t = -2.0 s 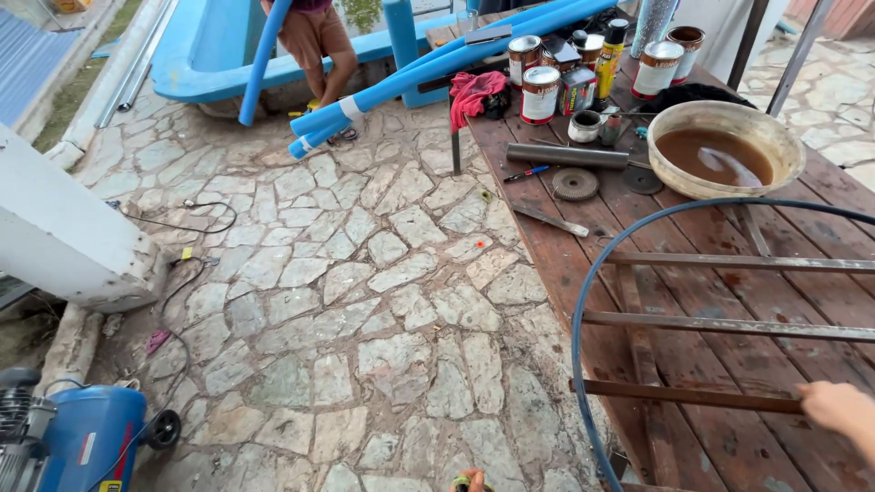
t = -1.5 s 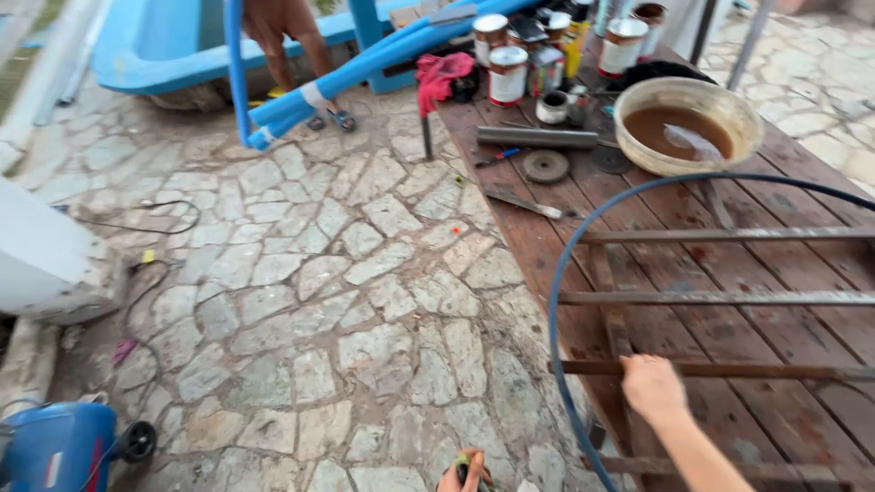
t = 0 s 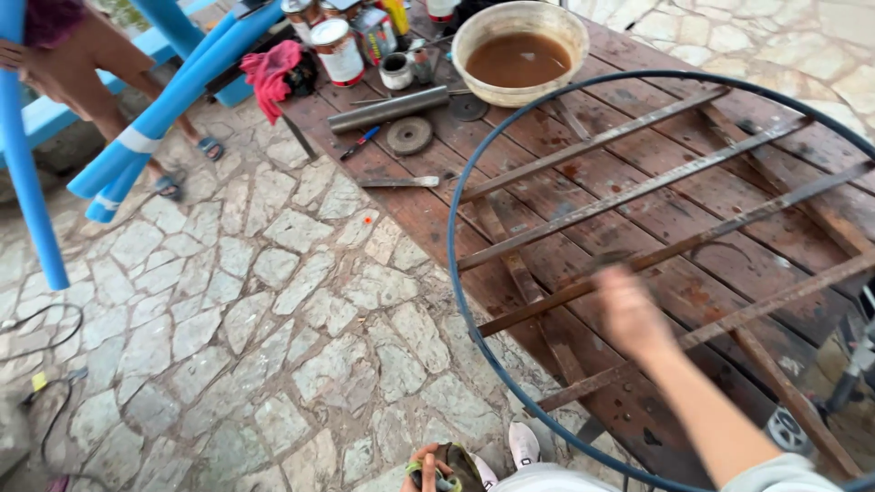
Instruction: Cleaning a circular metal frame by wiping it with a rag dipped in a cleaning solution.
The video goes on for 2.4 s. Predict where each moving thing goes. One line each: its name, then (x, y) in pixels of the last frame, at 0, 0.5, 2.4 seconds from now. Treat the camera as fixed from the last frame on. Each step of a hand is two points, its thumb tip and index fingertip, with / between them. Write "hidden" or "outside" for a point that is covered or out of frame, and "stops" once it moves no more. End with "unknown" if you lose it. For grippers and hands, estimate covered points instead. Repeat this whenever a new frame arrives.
small dark sandpaper piece: (610, 262) (626, 263) (516, 313)
dark olive rag with yellow trim: (448, 470) (449, 473) (443, 448)
left hand: (430, 447)/(438, 447) (428, 454)/(440, 455) (440, 423)/(451, 426)
right hand: (612, 296)/(598, 274) (612, 290)/(617, 267) (536, 343)/(516, 320)

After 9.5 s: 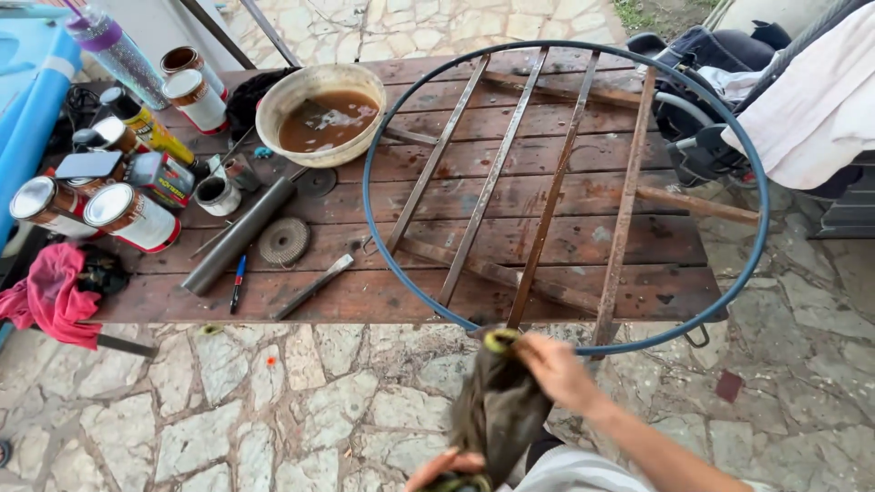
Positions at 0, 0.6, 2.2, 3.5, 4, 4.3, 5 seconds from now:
dark olive rag with yellow trim: (495, 407) (528, 315) (571, 168) (530, 269) (552, 259) (624, 248) (530, 287)
left hand: outside/(455, 454) (452, 371)/(463, 372) unknown
right hand: (519, 353)/(507, 354) (593, 213)/(589, 199) (570, 123)/(577, 100) (504, 301)/(518, 279) (593, 249)/(571, 233) (682, 234)/(660, 197) (519, 317)/(512, 305)

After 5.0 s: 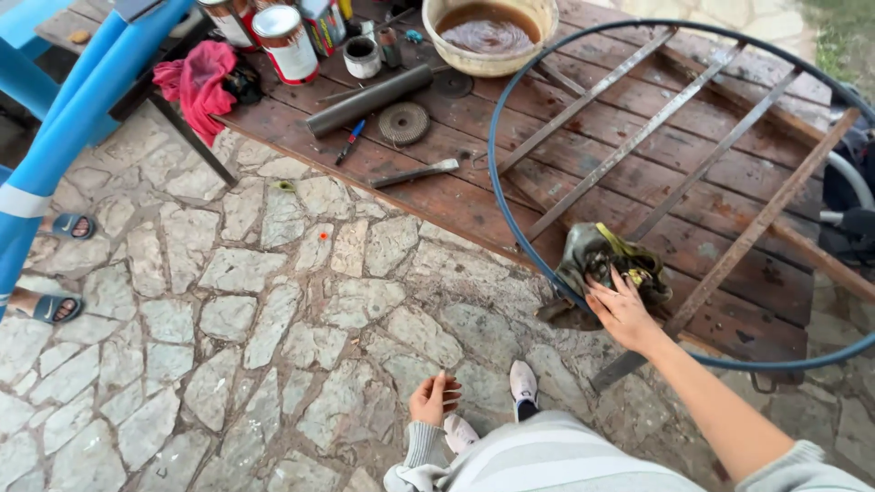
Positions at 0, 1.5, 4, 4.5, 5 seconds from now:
small dark sandpaper piece: hidden hidden (487, 22) (493, 52) (555, 126)
dark olive rag with yellow trim: (611, 276) (403, 348) hidden hidden (342, 356)
left hand: (443, 370)/(454, 379) (413, 351)/(387, 327) unknown
right hand: (586, 298)/(581, 286) (404, 308)/(384, 306) (501, 4)/(494, 7) (490, 33)/(481, 33) unknown

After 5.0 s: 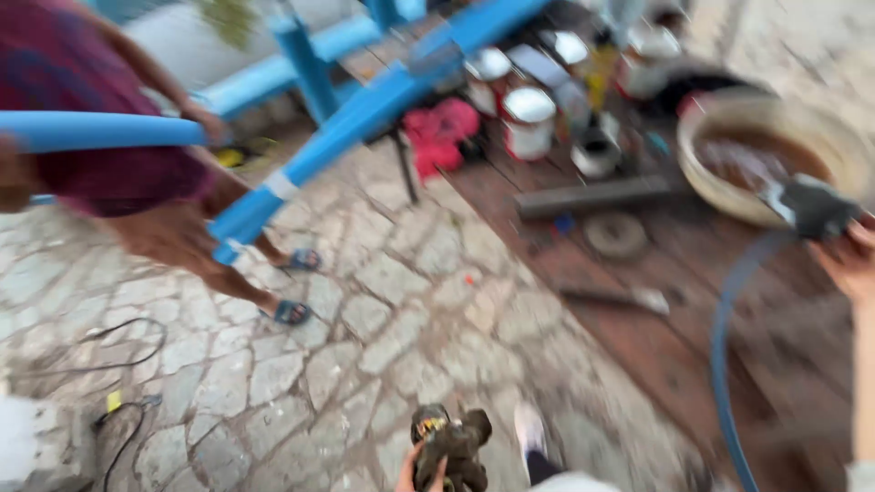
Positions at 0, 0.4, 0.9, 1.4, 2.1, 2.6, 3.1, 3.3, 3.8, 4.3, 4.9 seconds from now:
small dark sandpaper piece: (806, 310) outside outside outside outside outside outside outside outside outside outside
dark olive rag with yellow trim: (450, 444) outside outside outside outside outside outside outside outside outside outside
left hand: (448, 453)/(428, 441) outside/(493, 490) outside outside outside outside outside outside outside outside outside

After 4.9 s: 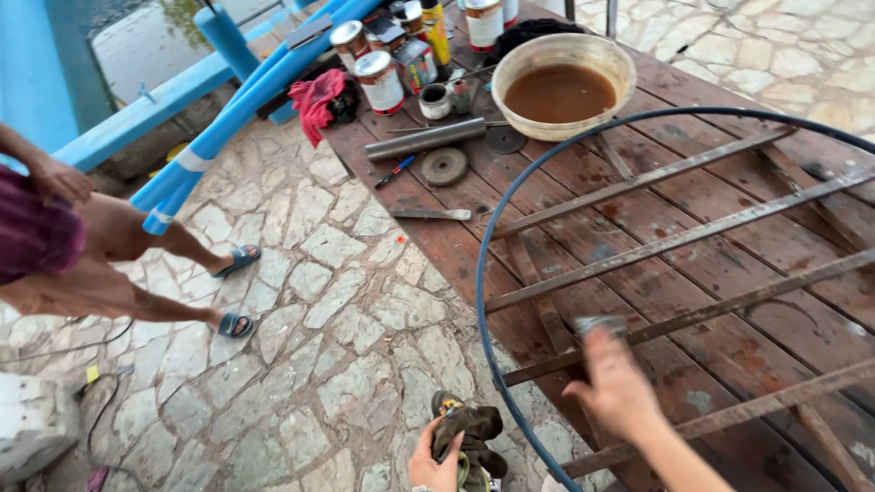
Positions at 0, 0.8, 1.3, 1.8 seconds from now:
small dark sandpaper piece: (600, 328) (573, 334) (656, 308) (652, 313)
right hand: (564, 385)/(591, 332) (552, 398)/(571, 339) (603, 364)/(636, 318) (583, 377)/(617, 327)

